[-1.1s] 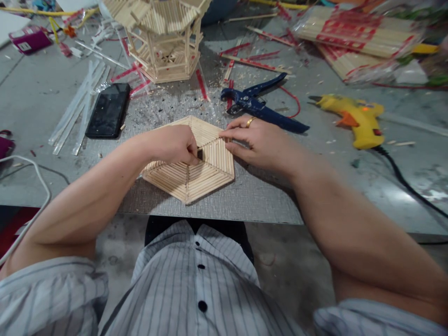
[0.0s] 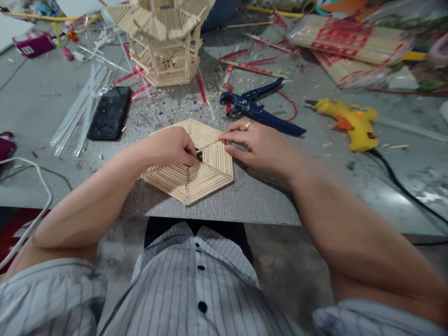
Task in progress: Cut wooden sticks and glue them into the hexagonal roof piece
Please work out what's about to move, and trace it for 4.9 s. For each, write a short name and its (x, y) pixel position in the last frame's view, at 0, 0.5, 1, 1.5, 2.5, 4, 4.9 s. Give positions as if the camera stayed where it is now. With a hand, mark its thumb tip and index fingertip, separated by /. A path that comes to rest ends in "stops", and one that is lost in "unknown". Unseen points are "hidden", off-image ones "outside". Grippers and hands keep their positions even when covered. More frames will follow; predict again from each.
left hand: (196, 164)/(190, 167) (195, 165)/(190, 168) (196, 165)/(191, 169) (200, 166)/(187, 165) (199, 165)/(187, 158) (198, 164)/(191, 168) (197, 165)/(189, 169)

